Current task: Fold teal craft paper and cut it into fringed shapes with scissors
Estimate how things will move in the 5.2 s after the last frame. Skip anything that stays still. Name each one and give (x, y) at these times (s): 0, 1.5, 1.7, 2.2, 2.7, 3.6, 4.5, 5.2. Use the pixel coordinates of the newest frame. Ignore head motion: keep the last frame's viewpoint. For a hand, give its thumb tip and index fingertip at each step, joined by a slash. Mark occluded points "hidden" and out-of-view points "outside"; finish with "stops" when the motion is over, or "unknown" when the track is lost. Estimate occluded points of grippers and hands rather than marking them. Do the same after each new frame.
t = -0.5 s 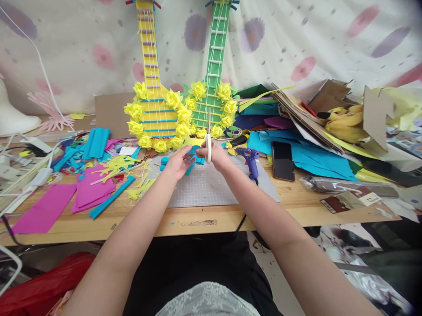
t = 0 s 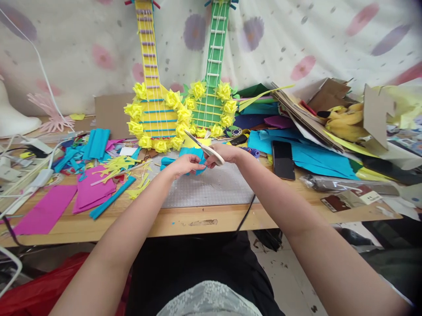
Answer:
white-handled scissors: (207, 149) (212, 158) (212, 158) (214, 161) (214, 155) (211, 158) stops
left hand: (209, 168)/(201, 164) (198, 147)/(196, 150) (197, 148)/(196, 150) (199, 153)/(198, 153) (197, 148)/(192, 152) (195, 144)/(193, 147) (193, 145)/(193, 148) (193, 147)/(192, 149)
right hand: (203, 168)/(207, 159) (205, 163)/(211, 167) (206, 163)/(215, 166) (211, 168)/(218, 170) (208, 159)/(213, 166) (202, 162)/(210, 168) (203, 161)/(208, 170) (204, 164)/(212, 170)

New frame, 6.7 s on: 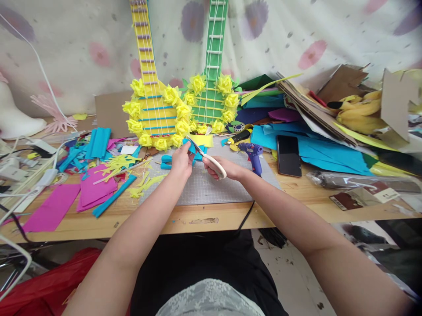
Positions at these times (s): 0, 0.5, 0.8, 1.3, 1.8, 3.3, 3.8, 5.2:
white-handled scissors: (208, 157) (212, 150) (206, 151) (215, 143) (214, 148) (212, 159) (215, 161) (215, 148)
folded teal paper piece: (191, 147) (198, 150) (197, 150) (197, 147) (198, 148) (198, 152) (200, 153) (208, 148)
left hand: (190, 140)/(188, 142) (197, 143)/(194, 147) (200, 148)/(199, 150) (198, 145)/(197, 149) (200, 142)/(196, 147) (197, 145)/(195, 148) (196, 149)/(196, 151) (203, 151)/(197, 150)
right hand: (200, 160)/(208, 169) (203, 146)/(205, 159) (196, 148)/(195, 152) (198, 146)/(209, 146) (200, 149)/(209, 149) (203, 163)/(213, 167) (207, 165)/(218, 169) (201, 159)/(209, 154)

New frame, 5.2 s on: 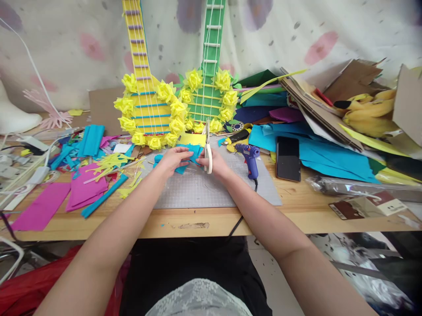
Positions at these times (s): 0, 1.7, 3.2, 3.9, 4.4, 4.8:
white-handled scissors: (208, 149) (224, 146) (225, 145) (214, 150) stops
folded teal paper piece: (195, 153) (219, 143) (212, 147) stops
folded teal paper piece: hidden hidden hidden (182, 152) (149, 146) (191, 158)
long creased teal paper strip: (182, 167) (182, 167) (182, 167) (192, 154) (180, 168) (189, 169)
left hand: (196, 153)/(190, 151) (216, 150)/(213, 148) (184, 155)/(180, 154) (185, 148)/(177, 148) (150, 140)/(148, 141) (197, 158)/(189, 154)
right hand: (193, 161)/(202, 156) (218, 151)/(223, 148) (217, 154)/(222, 149) (199, 155)/(207, 155) (196, 153)/(206, 154) (193, 157)/(204, 153)

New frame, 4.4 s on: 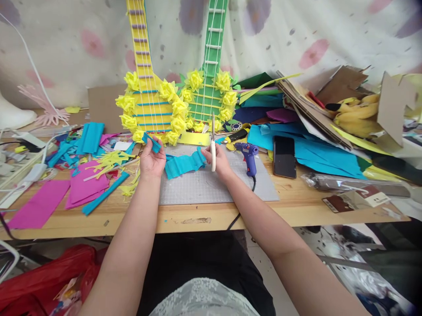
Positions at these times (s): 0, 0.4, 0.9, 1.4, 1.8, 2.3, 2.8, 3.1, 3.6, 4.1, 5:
white-handled scissors: (213, 146) (212, 146) (213, 145) (215, 143) (216, 142) (220, 140) (217, 144) (211, 149) (206, 152) (203, 152) (164, 148)
folded teal paper piece: (152, 143) (193, 155) (195, 154) (197, 154) (198, 153) (202, 153) (192, 142) (182, 133) (183, 135) (185, 138) (131, 140)
long creased teal paper strip: (185, 163) (195, 163) stops
left hand: (153, 138)/(151, 138) (199, 155)/(191, 152) (201, 160)/(191, 153) (197, 150)/(194, 153) (198, 151)/(193, 153) (206, 152)/(201, 150) (195, 141)/(191, 143) (184, 133)/(179, 135) (184, 135)/(184, 138) (186, 138)/(186, 139) (133, 139)/(132, 141)
right hand: (199, 150)/(207, 151) (196, 154)/(206, 151) (197, 154)/(207, 150) (199, 151)/(209, 148) (199, 151)/(210, 148) (203, 148)/(214, 146) (207, 143)/(210, 152) (205, 153)/(208, 163) (196, 155)/(202, 164) (193, 153)/(199, 163) (155, 142)/(163, 161)

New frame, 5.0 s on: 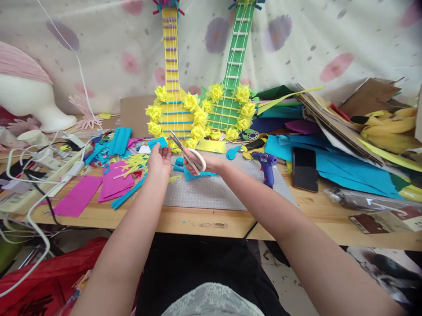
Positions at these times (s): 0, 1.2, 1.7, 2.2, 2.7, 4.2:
white-handled scissors: (187, 153) (223, 157) (224, 158) (226, 160) (225, 160) (222, 148)
folded teal paper piece: (158, 144) (203, 147) (201, 147) (202, 149) (205, 151) (209, 149)
left hand: (159, 143)/(159, 145) (204, 147)/(201, 148) (203, 148)/(203, 147) (204, 150)/(204, 149) (209, 154)/(209, 153) (210, 149)/(207, 152)
right hand: (180, 147)/(185, 164) (218, 159)/(224, 169) (221, 163)/(230, 168) (224, 165)/(231, 171) (220, 165)/(226, 172) (209, 148)/(218, 147)

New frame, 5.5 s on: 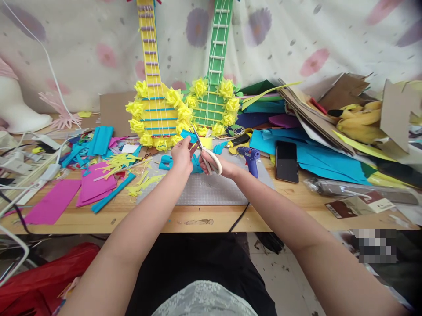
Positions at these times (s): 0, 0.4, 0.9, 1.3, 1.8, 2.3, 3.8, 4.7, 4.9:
white-handled scissors: (206, 151) (205, 152) (209, 156) (211, 158) (213, 160) (213, 160) (195, 156) stops
folded teal paper piece: (189, 137) (188, 138) (188, 144) (190, 146) (194, 149) (191, 150) (179, 144) stops
left hand: (191, 134)/(187, 140) (189, 137)/(186, 143) (190, 142)/(185, 148) (193, 146)/(189, 149) (198, 150)/(192, 152) (195, 151)/(189, 153) (180, 142)/(177, 143) stops
right hand: (199, 151)/(202, 161) (200, 156)/(206, 162) (206, 162)/(213, 166) (210, 165)/(216, 169) (213, 165)/(218, 170) (211, 165)/(218, 170) (189, 156)/(191, 169) (189, 160)/(199, 167) (191, 162)/(202, 167)

